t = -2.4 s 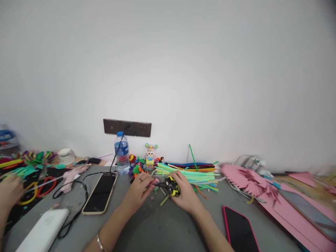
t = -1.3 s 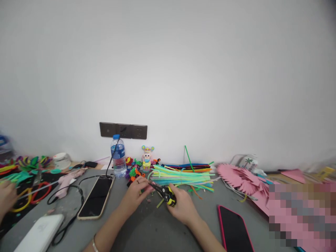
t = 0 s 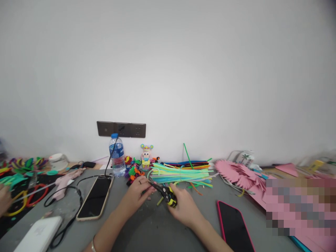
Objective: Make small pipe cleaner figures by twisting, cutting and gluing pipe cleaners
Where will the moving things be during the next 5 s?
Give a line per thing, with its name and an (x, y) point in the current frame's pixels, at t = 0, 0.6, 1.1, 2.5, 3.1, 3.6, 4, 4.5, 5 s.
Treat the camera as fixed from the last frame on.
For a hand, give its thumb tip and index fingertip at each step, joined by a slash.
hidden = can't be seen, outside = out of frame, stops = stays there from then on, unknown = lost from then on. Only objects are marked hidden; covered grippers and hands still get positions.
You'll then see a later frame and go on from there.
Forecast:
left hand: (154, 188)/(155, 192) (154, 191)/(156, 196) (155, 190)/(155, 194) (155, 188)/(154, 191) (156, 191)/(156, 192) (155, 190)/(156, 194) (155, 192)/(158, 188) (152, 187)/(156, 182) (153, 190)/(158, 186)
right hand: (171, 205)/(166, 192) (174, 201)/(170, 192) (173, 202)/(168, 189) (173, 198)/(171, 199) (172, 198)/(171, 202) (175, 199)/(171, 193) (176, 198)/(172, 193) (176, 199)/(169, 193) (168, 199)/(170, 196)

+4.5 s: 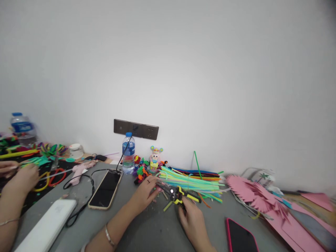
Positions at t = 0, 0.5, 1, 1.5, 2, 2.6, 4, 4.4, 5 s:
small pink pipe cleaner figure: (158, 188) (159, 191) (159, 192) (157, 195) (156, 195) (157, 198) (156, 197) (154, 193) (154, 193)
left hand: (160, 188)/(164, 184) (161, 191)/(166, 189) (160, 193)/(163, 190) (163, 196)/(161, 194) (161, 196)/(161, 194) (160, 199)/(163, 199) (158, 197)/(161, 198) (155, 195)/(159, 196) (154, 194)/(156, 197)
right hand: (182, 205)/(176, 198) (174, 203)/(177, 201) (175, 203)/(175, 204) (173, 206)/(174, 211) (173, 205)/(175, 209) (181, 201)/(180, 216) (180, 200)/(181, 214) (183, 201)/(180, 200) (181, 199)/(181, 201)

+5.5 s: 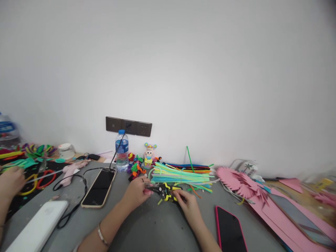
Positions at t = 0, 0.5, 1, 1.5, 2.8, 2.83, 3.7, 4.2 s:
black and yellow snips: (165, 191) (166, 192) (166, 189) (175, 187) (198, 186) (197, 185) (187, 187) (175, 194)
small pink pipe cleaner figure: (148, 190) (150, 189) (150, 190) (151, 188) (145, 175) (145, 175) (155, 181) (157, 188)
left hand: (149, 189)/(150, 193) (151, 191)/(151, 194) (152, 192)/(151, 194) (155, 189)/(150, 194) (150, 177)/(150, 181) (150, 176)/(150, 180) (158, 184)/(157, 187) (156, 188)/(162, 186)
right hand: (174, 192)/(170, 194) (173, 193)/(171, 200) (172, 197)/(169, 197) (174, 190)/(174, 184) (191, 190)/(189, 188) (191, 190)/(189, 187) (181, 191)/(179, 184) (179, 202)/(175, 187)

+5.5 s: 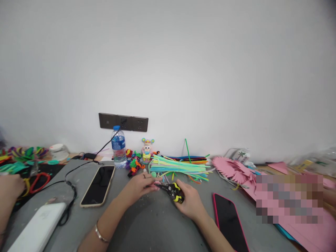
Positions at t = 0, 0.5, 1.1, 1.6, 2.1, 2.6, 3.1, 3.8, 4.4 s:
black and yellow snips: (174, 191) (174, 189) (172, 184) (171, 184) (171, 181) (198, 174) (187, 169) (174, 181) (169, 184)
small pink pipe cleaner figure: (156, 184) (158, 186) (153, 180) (154, 183) (158, 183) (157, 180) (149, 172) (151, 172) (152, 174)
left hand: (158, 189)/(162, 179) (160, 189)/(161, 185) (158, 181)/(152, 187) (158, 183)/(152, 190) (160, 186)/(159, 187) (158, 182)/(159, 184) (155, 176)/(151, 175) (153, 175)/(154, 171) (151, 176)/(156, 174)
right hand: (178, 198)/(173, 185) (179, 195)/(175, 184) (176, 190)/(174, 189) (175, 190)/(172, 188) (176, 188)/(170, 184) (193, 179)/(188, 178) (187, 174)/(187, 181) (175, 187)/(173, 175) (173, 191)/(169, 179)

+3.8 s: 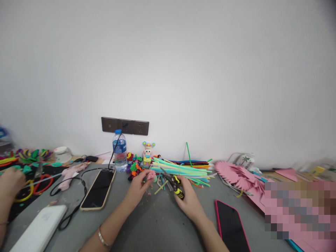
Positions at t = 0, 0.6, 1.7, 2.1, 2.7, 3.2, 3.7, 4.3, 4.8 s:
black and yellow snips: (175, 185) (170, 189) (169, 188) (169, 185) (170, 182) (182, 179) (168, 202) stops
small pink pipe cleaner figure: (151, 176) (153, 178) (152, 180) (151, 180) (155, 180) (150, 176) (145, 173) (150, 178) (150, 178)
phone in a hot pink case: (232, 226) (232, 226) (232, 226) (232, 226) (232, 226) (232, 226) (232, 226) (230, 229) (220, 214)
left hand: (153, 179)/(155, 175) (151, 180)/(156, 179) (154, 180)/(155, 183) (154, 181)/(154, 179) (156, 182)/(157, 180) (152, 178)/(153, 177) (147, 175)/(148, 173) (152, 180)/(151, 180) (153, 180)/(152, 178)
right hand: (176, 193)/(173, 180) (174, 197)/(170, 184) (175, 197)/(170, 182) (176, 191)/(177, 192) (175, 190)/(170, 186) (181, 182)/(179, 182) (176, 206)/(182, 200) (219, 236)/(232, 218) (215, 226)/(230, 200)

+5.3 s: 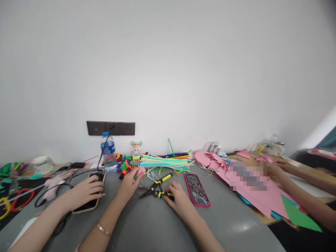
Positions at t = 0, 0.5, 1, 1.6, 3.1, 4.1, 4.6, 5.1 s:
black and yellow snips: (158, 190) (173, 174) (147, 167) (156, 170) (148, 180) (149, 177) (151, 173) (161, 161)
small pink pipe cleaner figure: (140, 172) (133, 168) (132, 165) (131, 168) (131, 177) stops
left hand: (138, 173)/(138, 172) (136, 168)/(139, 169) (133, 167)/(136, 169) (135, 168)/(134, 170) (128, 177)/(134, 176) (128, 177)/(131, 178) (131, 176)/(133, 179) (133, 174)/(131, 179)
right hand: (165, 195)/(165, 195) (174, 183)/(174, 189) (146, 171)/(146, 175) (151, 176)/(151, 168) (152, 186)/(147, 176) (152, 181)/(153, 184) (151, 175)/(150, 178) (162, 166)/(165, 176)

